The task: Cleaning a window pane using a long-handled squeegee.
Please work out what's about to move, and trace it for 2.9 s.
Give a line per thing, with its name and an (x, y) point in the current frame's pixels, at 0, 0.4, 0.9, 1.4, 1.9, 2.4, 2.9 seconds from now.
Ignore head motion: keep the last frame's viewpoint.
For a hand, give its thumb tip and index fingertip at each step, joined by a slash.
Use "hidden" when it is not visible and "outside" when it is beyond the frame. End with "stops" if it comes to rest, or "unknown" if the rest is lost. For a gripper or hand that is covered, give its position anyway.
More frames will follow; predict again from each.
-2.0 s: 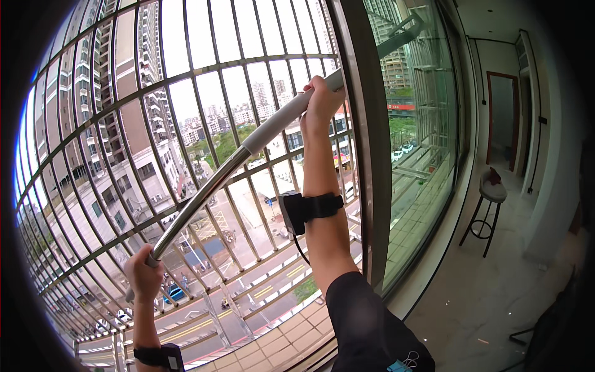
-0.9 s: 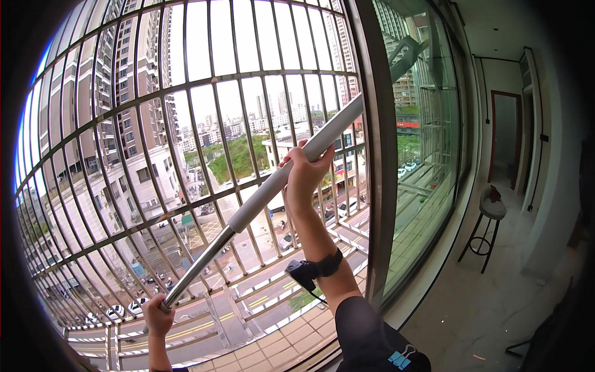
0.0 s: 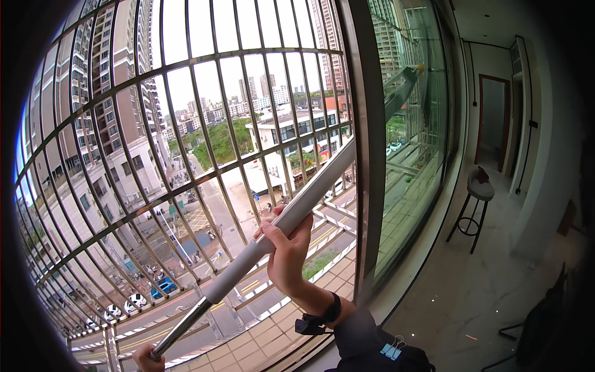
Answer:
long-handled grey squeegee: (256, 251) (297, 228) (252, 262) (257, 289) (259, 269) (233, 271) (197, 248)
left hand: (155, 352)/(153, 352) (167, 321)/(163, 316) (157, 357)/(154, 355) outside (177, 362)/(170, 358) (169, 344)/(156, 342) (172, 278)/(172, 267)
right hand: (267, 223)/(293, 200) (318, 200)/(337, 189) (264, 233)/(293, 210) (263, 247)/(271, 232) (268, 227)/(278, 213) (298, 166)/(288, 151) (254, 176)/(254, 175)

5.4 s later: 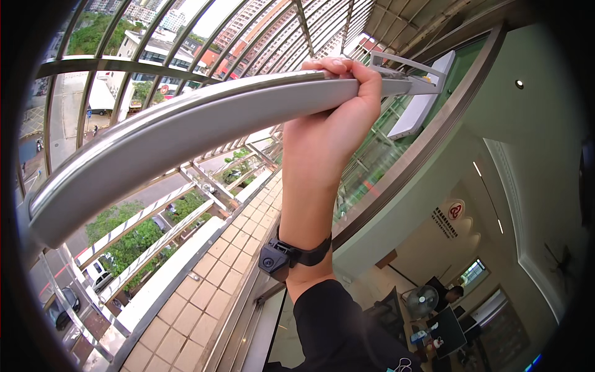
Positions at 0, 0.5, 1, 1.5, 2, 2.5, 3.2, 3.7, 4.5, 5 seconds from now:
long-handled grey squeegee: (121, 153) (214, 191) (231, 153) (250, 167) (245, 156) (296, 119) (296, 132) (271, 158) (177, 282) (143, 282)
right hand: (356, 60)/(345, 65) (320, 124)/(320, 125) (334, 103)/(332, 102) (306, 135)/(306, 135) (310, 121)/(308, 119) (316, 100)/(323, 102) (313, 112)/(319, 114) (286, 139)/(299, 141) (205, 254)/(196, 248) (282, 194)/(267, 187)

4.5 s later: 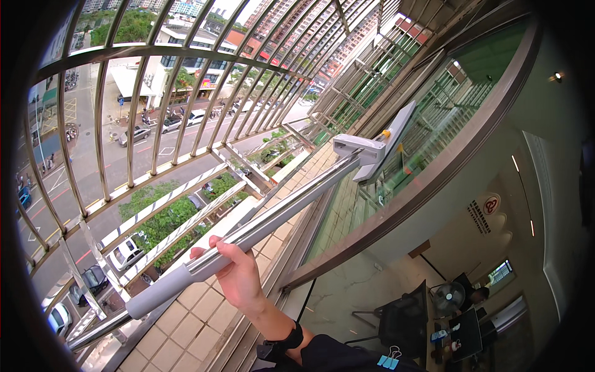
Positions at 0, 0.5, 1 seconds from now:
long-handled grey squeegee: (195, 271) (154, 274) (148, 318)
right hand: (227, 242)/(219, 235) (317, 179)/(300, 171) (245, 266)/(243, 254)

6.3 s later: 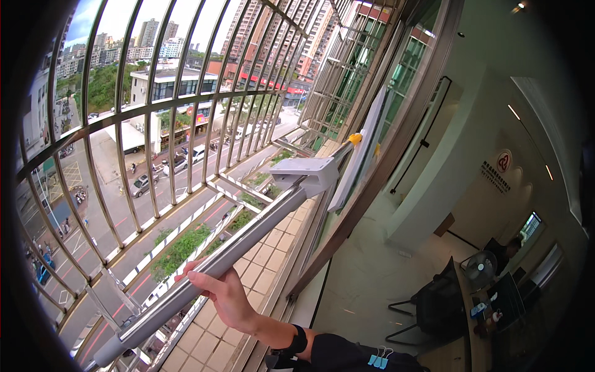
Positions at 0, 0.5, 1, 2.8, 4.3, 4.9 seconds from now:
long-handled grey squeegee: (158, 313) (170, 266) (168, 275) (100, 145) (238, 99) (283, 87)
right hand: (193, 271)/(189, 266) (194, 215)/(200, 210) (221, 192)/(220, 190) (352, 12)/(331, 16) (268, 72)/(269, 71) (313, 69)/(306, 70)

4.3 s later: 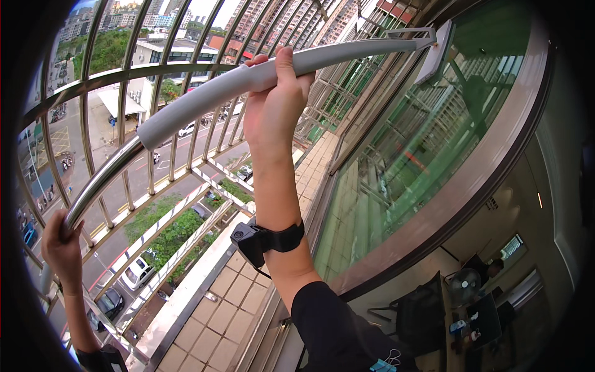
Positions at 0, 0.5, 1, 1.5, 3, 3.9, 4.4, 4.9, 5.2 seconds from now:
long-handled grey squeegee: (244, 79) (312, 72) (291, 82) (320, 80) outside hidden hidden hidden hidden
left hand: (71, 221)/(61, 211) (106, 184)/(110, 169) (99, 240)/(99, 231) (142, 205)/(145, 185) (141, 362)/(130, 349) unknown
right hand: (296, 47)/(295, 47) (346, 56)/(336, 56) (332, 54)/(330, 57) (355, 57)/(349, 61) outside unknown

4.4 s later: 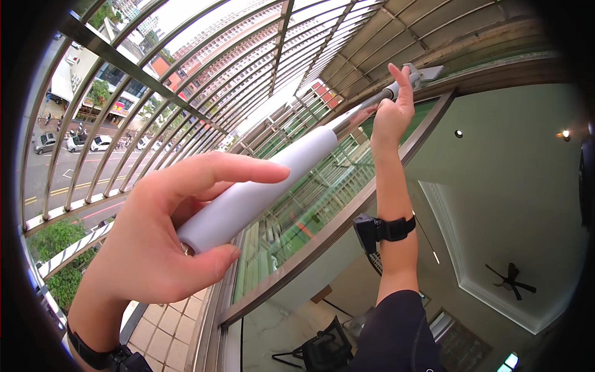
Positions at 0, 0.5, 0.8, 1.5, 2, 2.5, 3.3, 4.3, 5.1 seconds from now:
long-handled grey squeegee: (386, 94) (385, 93) (372, 56) (467, 97) (408, 97) (390, 41) outside (410, 68) (318, 136)
left hand: (234, 264)/(264, 178) (239, 194)/(276, 123) (266, 72)/(304, 40) unknown
right hand: (385, 96)/(384, 67) (316, 86)/(327, 92) (356, 45)/(360, 45) (386, 2)/outside (380, 101)/(337, 63) outside/(340, 2) unknown

